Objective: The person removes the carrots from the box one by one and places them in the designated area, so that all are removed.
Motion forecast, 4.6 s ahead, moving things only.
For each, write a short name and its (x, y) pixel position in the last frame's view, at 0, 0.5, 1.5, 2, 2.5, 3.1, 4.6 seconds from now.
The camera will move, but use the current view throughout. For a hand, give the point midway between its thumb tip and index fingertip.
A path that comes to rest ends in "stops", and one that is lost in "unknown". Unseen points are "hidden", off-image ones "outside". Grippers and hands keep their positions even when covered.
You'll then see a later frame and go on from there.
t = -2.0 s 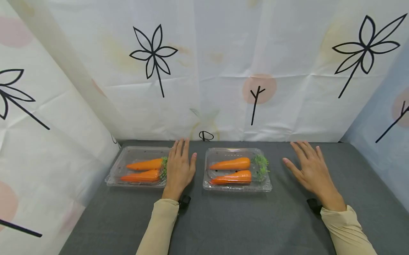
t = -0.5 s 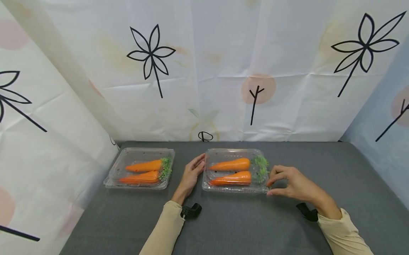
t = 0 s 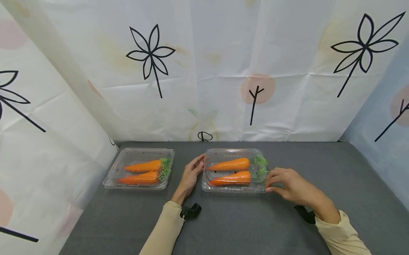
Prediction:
right hand: (266, 193) (266, 192) (269, 174) (265, 148) (265, 136) (263, 120) (259, 116)

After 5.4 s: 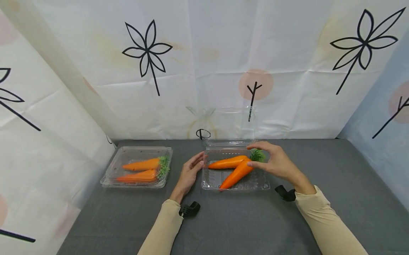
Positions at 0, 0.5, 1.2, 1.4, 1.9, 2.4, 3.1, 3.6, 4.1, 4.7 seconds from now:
dark orange carrot: (239, 173) (239, 173) (237, 178) (237, 178) (235, 172) (246, 151) (292, 131) (316, 137) (328, 152) (326, 158)
right hand: (247, 157) (243, 168) (237, 176) (237, 178) (236, 173) (246, 155) (291, 135) (317, 138) (330, 152) (330, 159)

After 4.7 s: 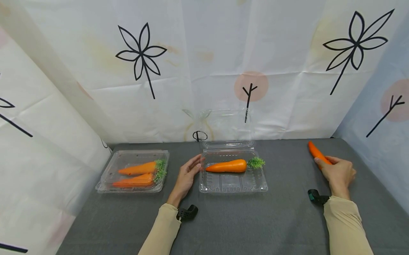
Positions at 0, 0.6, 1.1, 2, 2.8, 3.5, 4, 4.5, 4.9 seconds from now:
right hand: (325, 158) (326, 154) (311, 144) (259, 151) (236, 168) (235, 172) (234, 175) (233, 177) (235, 172)

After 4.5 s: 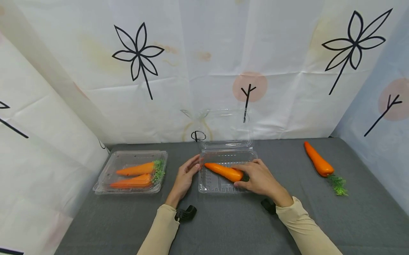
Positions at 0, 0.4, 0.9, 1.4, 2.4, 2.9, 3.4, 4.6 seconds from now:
light orange carrot: (227, 173) (227, 168) (246, 146) (286, 141) (299, 158) (299, 158) hidden (302, 161)
right hand: (232, 178) (233, 173) (254, 153) (291, 148) (307, 167) (305, 162) (278, 149) (255, 148)

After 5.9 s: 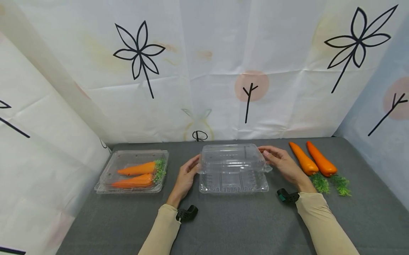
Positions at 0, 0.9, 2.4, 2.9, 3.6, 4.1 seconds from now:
clear plastic clamshell box: (233, 168) (232, 170) (225, 164) (225, 164) (225, 163) (223, 159)
right hand: (260, 151) (260, 164) (256, 182) (256, 183) (255, 183) (252, 176)

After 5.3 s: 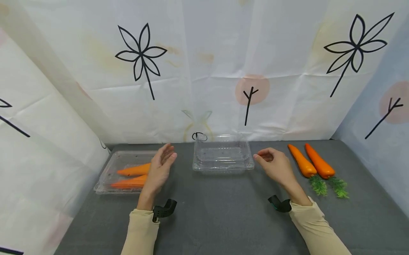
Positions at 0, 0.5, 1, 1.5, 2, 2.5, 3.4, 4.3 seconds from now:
clear plastic box with two carrots: (133, 172) (133, 172) (134, 172) (139, 183) (164, 198) (197, 202) (228, 197) (227, 197)
left hand: (171, 149) (113, 154) (101, 168) (110, 178) (133, 190) (165, 194) (192, 184) (193, 186)
right hand: (255, 156) (197, 185) (157, 185) (165, 195) (195, 214) (233, 218) (266, 207) (264, 223)

